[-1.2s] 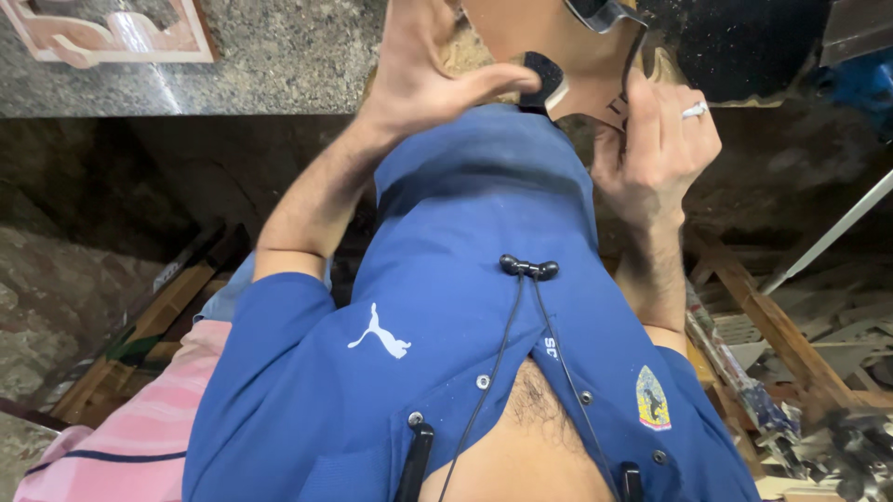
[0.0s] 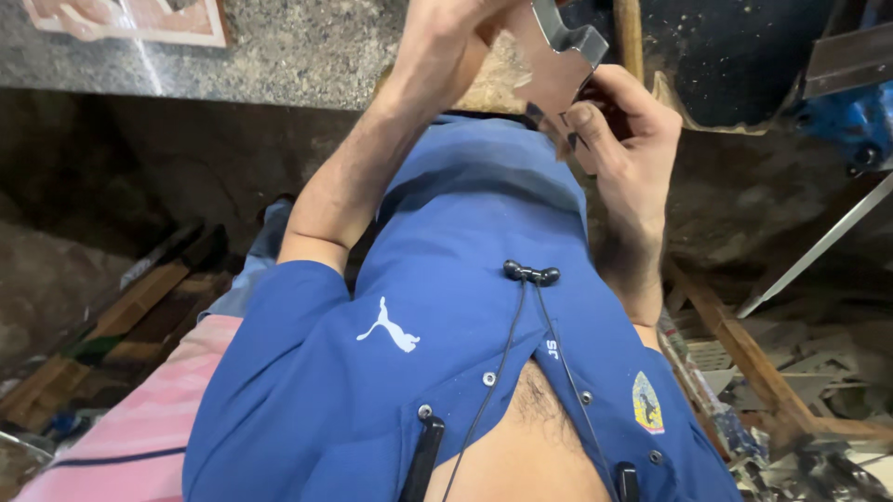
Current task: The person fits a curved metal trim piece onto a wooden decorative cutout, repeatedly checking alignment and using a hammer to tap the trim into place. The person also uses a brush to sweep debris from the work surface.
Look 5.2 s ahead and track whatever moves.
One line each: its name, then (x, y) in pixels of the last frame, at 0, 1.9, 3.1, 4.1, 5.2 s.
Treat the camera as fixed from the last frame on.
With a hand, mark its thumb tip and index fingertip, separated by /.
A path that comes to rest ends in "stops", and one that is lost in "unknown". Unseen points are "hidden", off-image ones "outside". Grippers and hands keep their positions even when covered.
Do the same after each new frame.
wooden decorative cutout: (555, 77) (570, 28) (518, 29) (568, 44) (549, 49)
curved metal trim strip: (569, 35) outside outside (559, 12) (519, 7)
left hand: outside (546, 7)/outside outside/(531, 37) (525, 61)/outside (494, 26)/(495, 22)
right hand: (567, 104)/(561, 87) (547, 52)/outside (631, 4)/outside (621, 41)/outside (610, 47)/outside

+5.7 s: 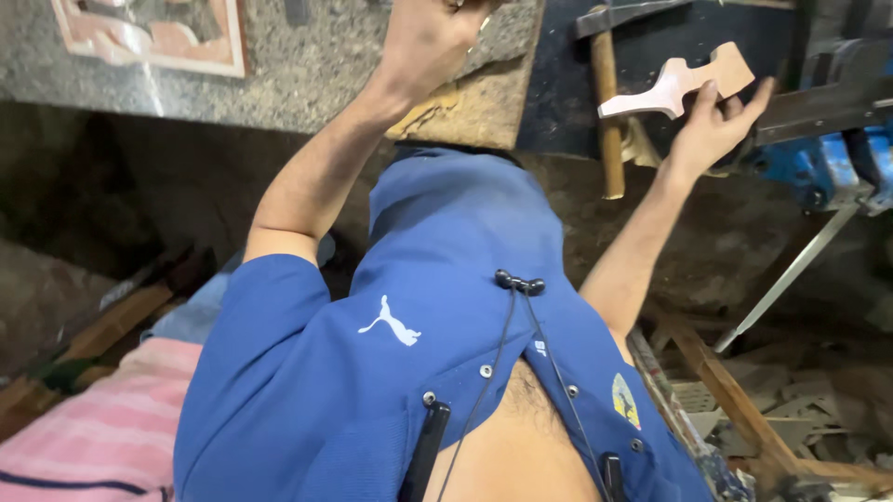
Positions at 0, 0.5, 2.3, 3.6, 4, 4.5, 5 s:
wooden decorative cutout: (679, 84) (727, 77) stops
wooden-handled hammer: (606, 77) (611, 71) outside (601, 233) (520, 185) (498, 169) hidden
right hand: (710, 80)/(774, 69) (591, 105)/(624, 87) (609, 62)/(639, 6) (540, 197)/(589, 159) (509, 174)/(536, 133) (550, 154)/(574, 126) (664, 99)/(752, 113)

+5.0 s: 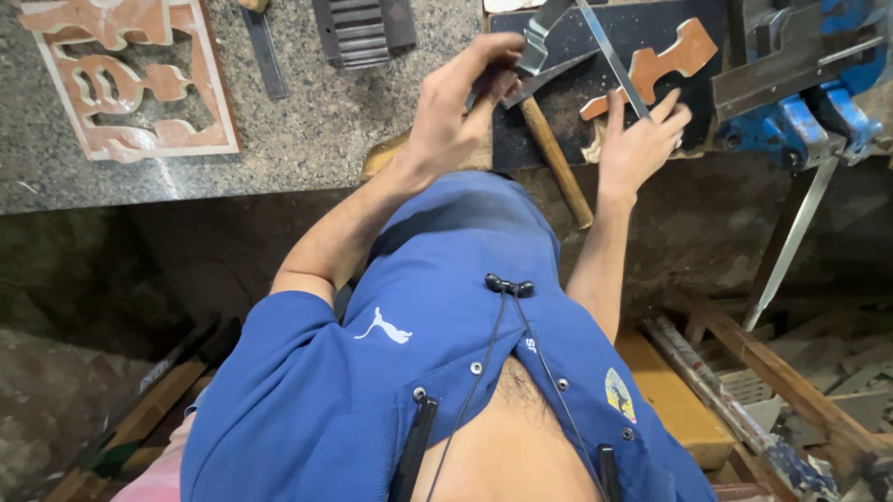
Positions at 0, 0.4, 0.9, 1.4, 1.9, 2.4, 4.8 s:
wooden decorative cutout: (653, 70) (635, 68) (600, 55) (608, 44) (601, 59) (572, 68) hidden
curved metal trim strip: (537, 42) (531, 14) (545, 24) (577, 18) (600, 23) (547, 40) hidden
wooden-handled hammer: (544, 137) (544, 137) (544, 137) (544, 137) (544, 137) hidden outside
left hand: (511, 75)/(518, 44) (507, 57)/(516, 8) (532, 58)/(529, 13) (555, 74)/(559, 17) (563, 73)/(578, 20) (538, 83)/outside (358, 11)/(373, 31)
right hand: (614, 94)/(676, 91) (621, 81)/(633, 80) (601, 79)/(629, 59) (589, 94)/(616, 94) (587, 103)/(617, 97) (592, 91)/(601, 76) (406, 22)/outside

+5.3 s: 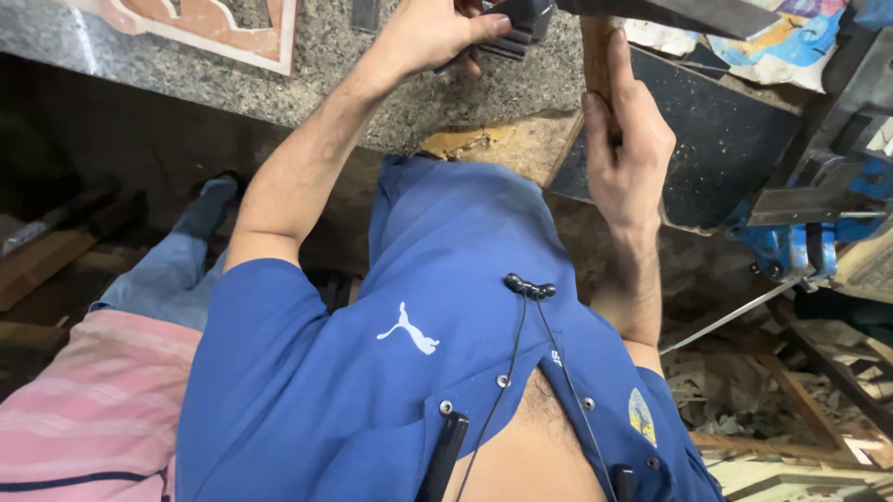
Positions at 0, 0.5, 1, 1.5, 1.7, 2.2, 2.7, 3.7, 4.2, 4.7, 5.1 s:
wooden decorative cutout: hidden hidden hidden hidden (499, 28) (649, 163) (701, 232) (710, 144) (701, 145) (756, 176) (751, 197)
curved metal trim strip: (509, 14) (498, 7) (495, 0) outside (465, 18) (599, 138) (667, 204) hidden hidden hidden hidden
wooden-handled hammer: (597, 63) (604, 57) (620, 56) (609, 123) (624, 173) (675, 279) stops
left hand: (504, 21)/(495, 22) (499, 15)/(485, 31) (494, 11)/(489, 29) (483, 6)/(480, 12) (481, 24)/(494, 30) (548, 183)/(588, 151) (615, 250)/(650, 220) (591, 85)/(579, 74) unknown
right hand: (596, 96)/(628, 45) (589, 95)/(615, 39) (592, 94)/(617, 43) (587, 130)/(606, 85) (604, 167)/(621, 127) (632, 159)/(642, 144) (670, 229)/(688, 260) (747, 157)/(738, 136) (715, 160)/(714, 141) (761, 201)/(788, 166) (780, 227)/(823, 173)

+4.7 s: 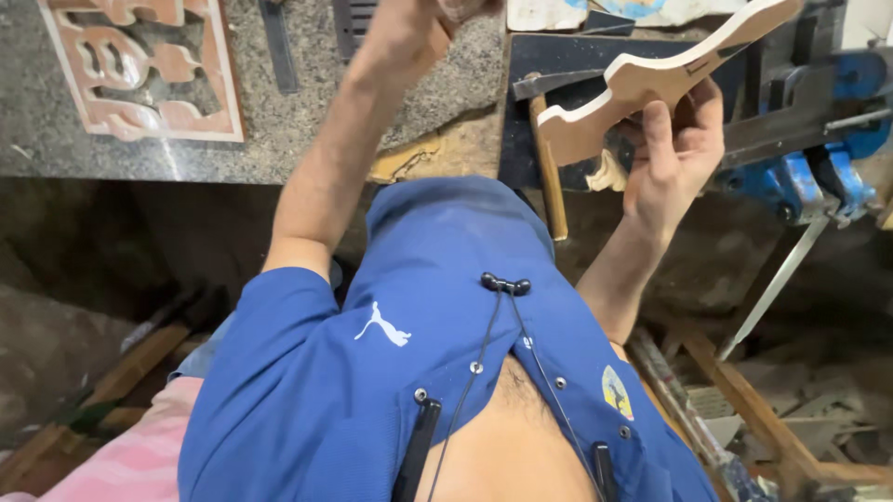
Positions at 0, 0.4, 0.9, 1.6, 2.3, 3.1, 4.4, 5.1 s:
wooden decorative cutout: (649, 86) (605, 93) (604, 124) (614, 138) (655, 169) (599, 168) (590, 177) (567, 154)
curved metal trim strip: hidden (556, 69) (563, 107) (551, 122) (514, 128) (547, 157) (544, 159) (526, 131)
left hand: outside (538, 89)/(546, 36) (540, 121)/(554, 83) (530, 112)/(542, 103) (506, 95)/(509, 74) (527, 169)/(554, 148) (536, 179)/(541, 133) (513, 147)/(538, 97)
right hand: (658, 107)/(683, 68) (632, 110)/(666, 48) (632, 141)/(664, 78) (625, 160)/(655, 110) (656, 207)/(697, 175) (624, 168)/(649, 117) (610, 180)/(636, 129) (582, 168)/(612, 143)

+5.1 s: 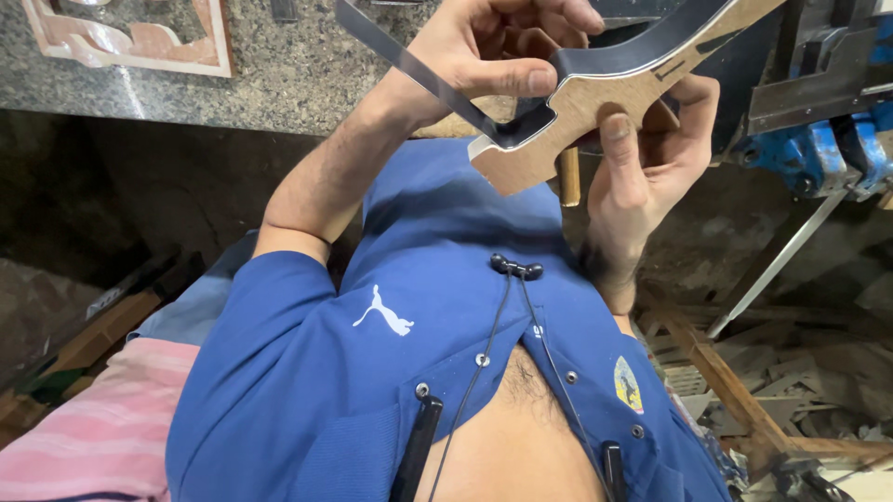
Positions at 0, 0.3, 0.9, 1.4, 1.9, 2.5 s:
wooden decorative cutout: (600, 100) (587, 100) (577, 80) (570, 69) (687, 79) (694, 93)
curved metal trim strip: (561, 67) (553, 67) (530, 83) (518, 75) (471, 24) (615, 66)
left hand: (545, 85)/(577, 27) (539, 90)/(562, 56) (523, 103)/(533, 70) (514, 66)/(510, 61) (475, 36)/(482, 14) (572, 58)/(584, 50)
right hand: (618, 114)/(651, 89) (601, 102)/(629, 84) (574, 70)/(597, 35) (565, 79)/(589, 36) (703, 55)/(732, 33) (666, 76)/(646, 89)

